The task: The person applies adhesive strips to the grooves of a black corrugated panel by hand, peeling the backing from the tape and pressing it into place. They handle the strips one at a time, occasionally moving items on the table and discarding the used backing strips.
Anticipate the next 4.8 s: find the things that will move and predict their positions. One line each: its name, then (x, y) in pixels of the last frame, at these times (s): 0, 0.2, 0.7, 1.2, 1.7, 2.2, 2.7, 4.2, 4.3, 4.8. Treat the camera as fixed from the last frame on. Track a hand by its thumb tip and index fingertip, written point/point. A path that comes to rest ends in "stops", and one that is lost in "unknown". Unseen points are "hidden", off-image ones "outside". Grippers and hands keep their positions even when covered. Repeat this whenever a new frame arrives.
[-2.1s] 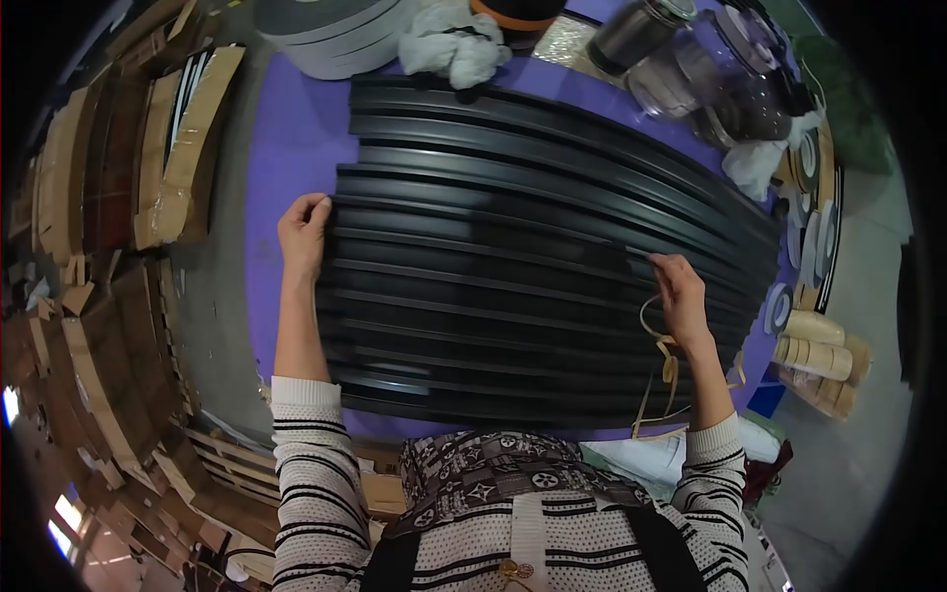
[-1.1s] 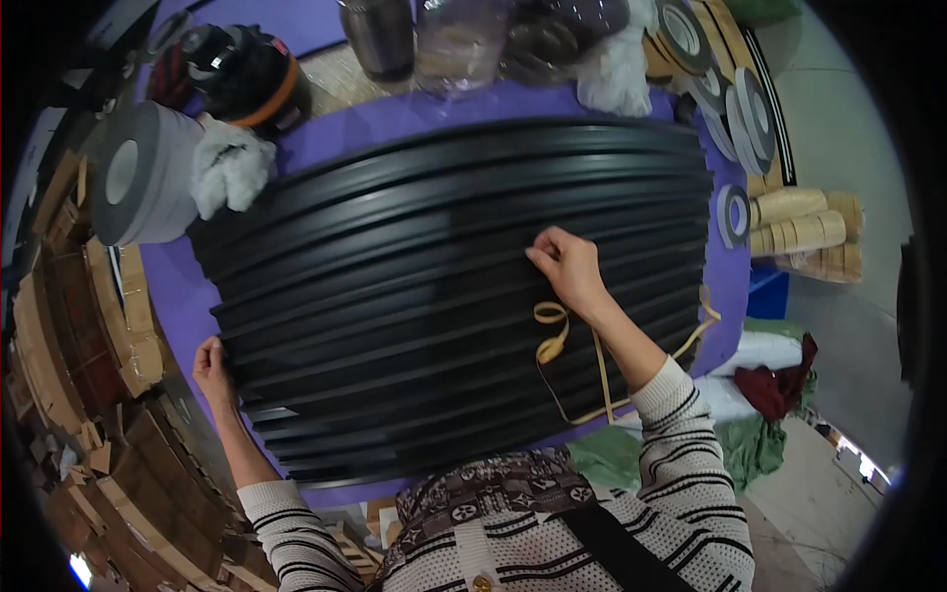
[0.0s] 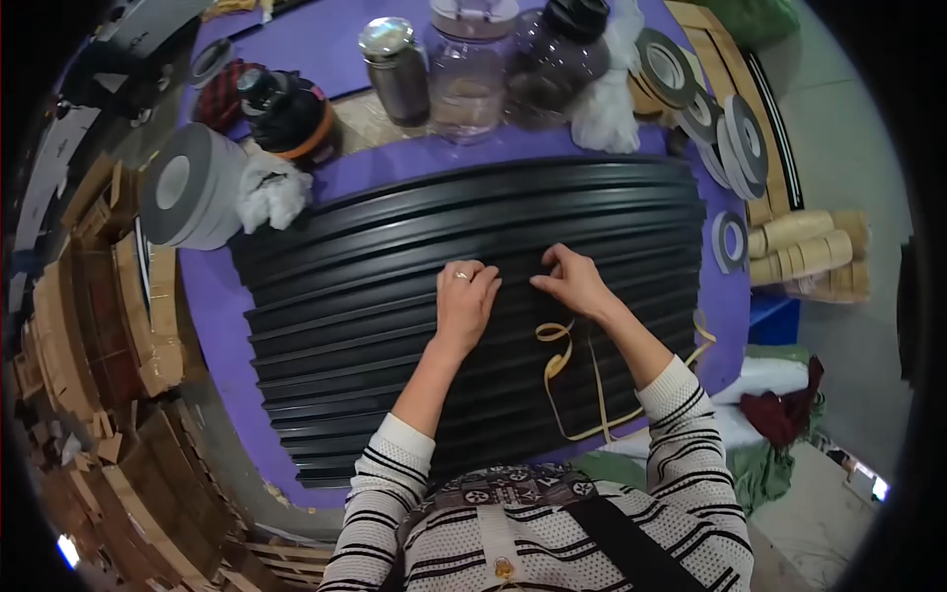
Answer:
yellow tape backing strip: (558, 360) (552, 351) (556, 348) (546, 364) (532, 326) (561, 337) (778, 316) (707, 328) stops
thin black adhesive strip: (473, 278) (509, 279) (514, 279) (475, 286) (481, 293) (481, 293) (575, 287) (552, 267) (551, 267) (553, 259)
left hand: (490, 282)/(489, 273) (499, 279)/(497, 273) (498, 280)/(495, 277) (501, 276)/(494, 272) (474, 333)/(479, 333) (541, 347)/(539, 326) (732, 343)/(717, 300) (470, 281)/(465, 280) (470, 281)/(465, 280) (530, 263)/(527, 259)
right hand: (538, 280)/(551, 263) (550, 294)/(557, 279) (575, 274)/(572, 264) (592, 347)/(582, 347) (500, 386)/(497, 360) (608, 289)/(608, 287) (853, 319)/(850, 316) (699, 247)/(700, 246) stops

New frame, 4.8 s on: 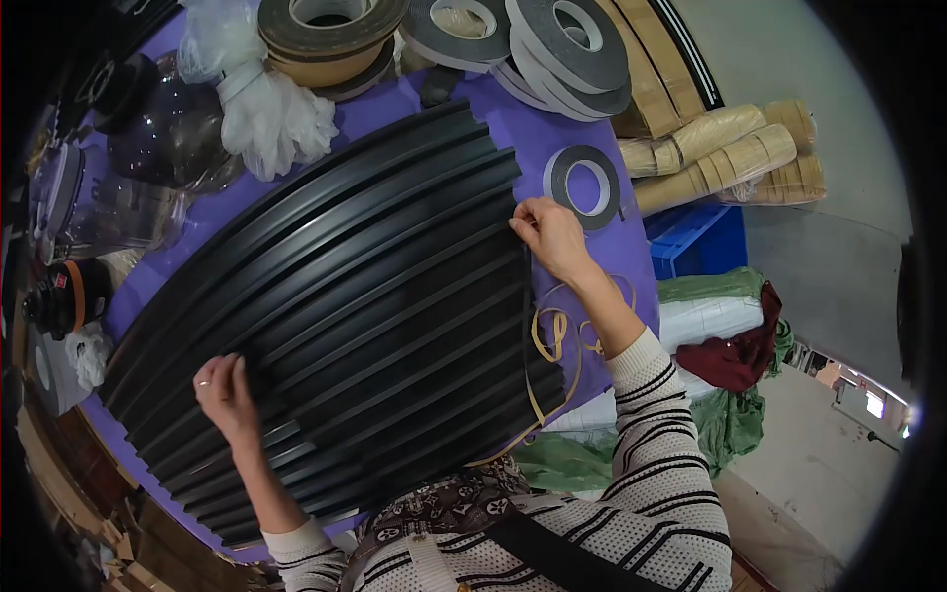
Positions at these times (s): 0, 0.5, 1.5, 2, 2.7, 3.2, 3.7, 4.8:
yellow tape backing strip: (552, 334) (552, 334) (453, 293) (346, 308) (494, 412) (494, 412) (494, 412) (455, 337)
thin black adhesive strip: (363, 278) (348, 278) (270, 330) stops
thin black adhesive strip: hidden hidden (348, 331) (517, 356) (118, 443) (126, 439) (130, 438) (183, 412)
left hand: (249, 357)/(244, 353) (509, 222)/(506, 218) (336, 356)/(338, 342) (142, 403)/(143, 396) (128, 451)/(122, 445) (128, 445)/(127, 442) (127, 440)/(129, 439) (131, 435)/(134, 431)
right hand: (518, 220)/(524, 218) (520, 220)/(520, 215) (422, 247)/(416, 220) (875, 210)/(874, 211) (111, 450)/(108, 439) (126, 442)/(128, 437) (131, 438)/(131, 432) (215, 404)/(225, 402)

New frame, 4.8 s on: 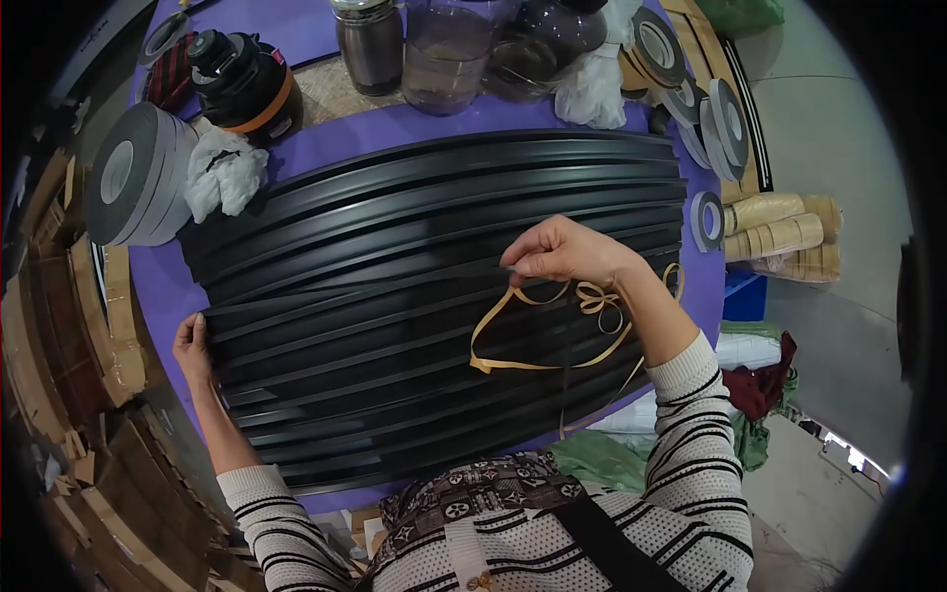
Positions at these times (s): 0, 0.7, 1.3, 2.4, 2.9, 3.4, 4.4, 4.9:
yellow tape backing strip: (577, 311) (575, 298) (562, 327) (560, 329) (560, 325) (565, 308) (563, 313) (562, 302)
thin black adhesive strip: (363, 287) (344, 278) (362, 262) (364, 256) (348, 259) (354, 253) (379, 250) (359, 247)
right hand: (519, 261)/(511, 268) (537, 246)/(521, 241) (509, 230)/(514, 227) (509, 226)/(517, 228) stops

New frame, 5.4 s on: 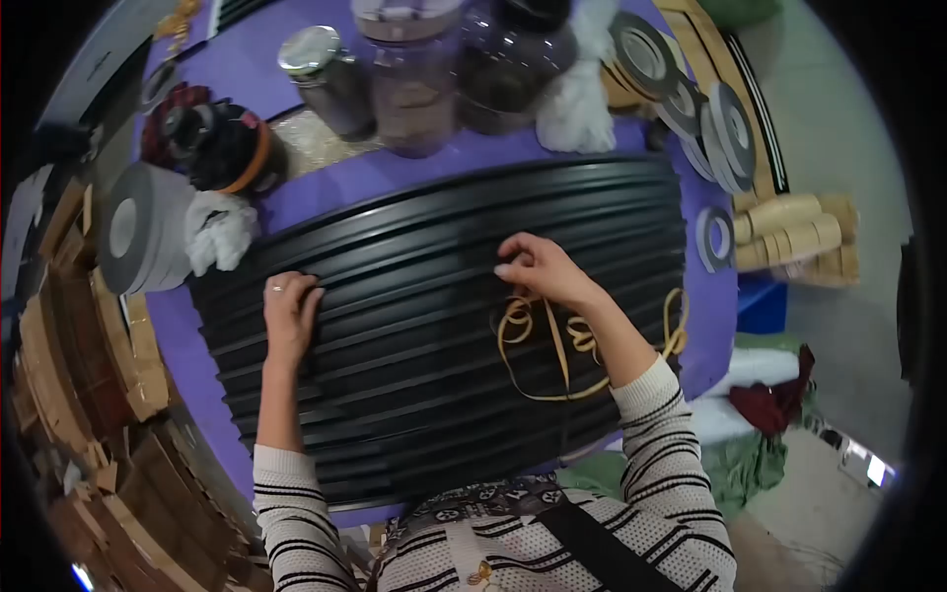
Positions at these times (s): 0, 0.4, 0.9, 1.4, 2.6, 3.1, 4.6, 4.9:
yellow tape backing strip: (559, 343) (565, 340) (573, 311) (590, 326) (686, 335) (668, 316) stops
thin black adhesive strip: (414, 275) (488, 271) (517, 269) (504, 307) (561, 266) (590, 269) (567, 242) (553, 249)
left hand: (316, 292)/(311, 282) (466, 275)/(465, 263) (468, 269)/(466, 266) (473, 275)/(459, 265) (689, 329)/(667, 289) (732, 313)/(727, 290) unknown
right hand: (502, 270)/(504, 257) (530, 286)/(521, 274) (631, 275)/(628, 250) (626, 518)/(609, 517) (855, 301)/(856, 297) (819, 281)/(827, 267) (680, 225)/(682, 227) (681, 224)/(683, 226)

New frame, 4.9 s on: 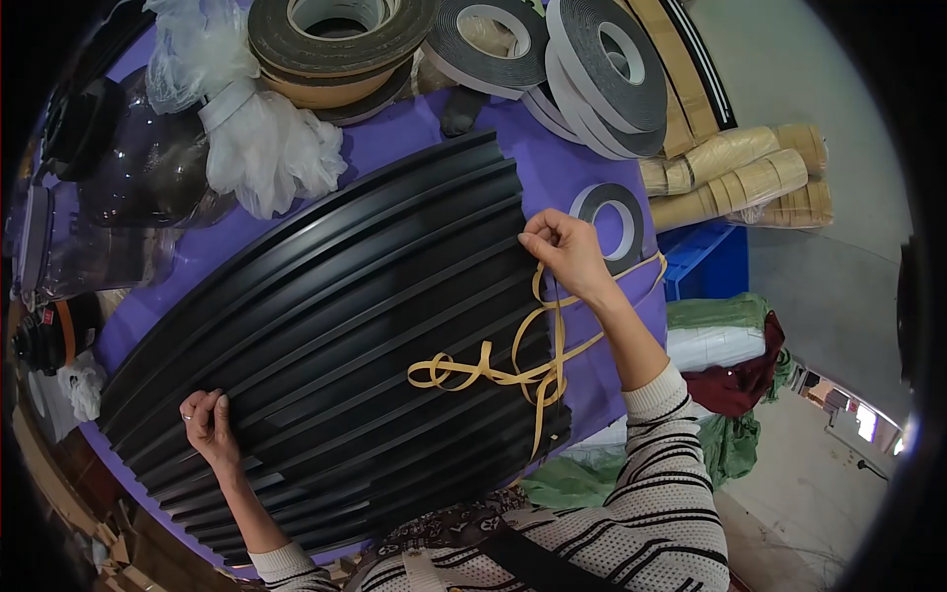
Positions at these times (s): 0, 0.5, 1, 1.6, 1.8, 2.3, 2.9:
yellow tape backing strip: (521, 370) (521, 370) (521, 370) (547, 354) (544, 354) (563, 409) (507, 405)
thin black adhesive strip: (363, 302) (361, 298) (388, 290) (264, 358) (261, 359) (323, 376) (323, 376)
left hand: (224, 399)/(219, 394) (221, 399)/(217, 396) (438, 276)/(441, 260) (528, 237)/(529, 227) (524, 236)/(521, 234) (520, 385)/(527, 391) outside
right hand: (525, 238)/(531, 239) (538, 233)/(549, 230) (549, 235)/(548, 231) (546, 236)/(547, 231) (547, 251)/(547, 246) (513, 365)/(505, 323) (525, 387)/(547, 361)

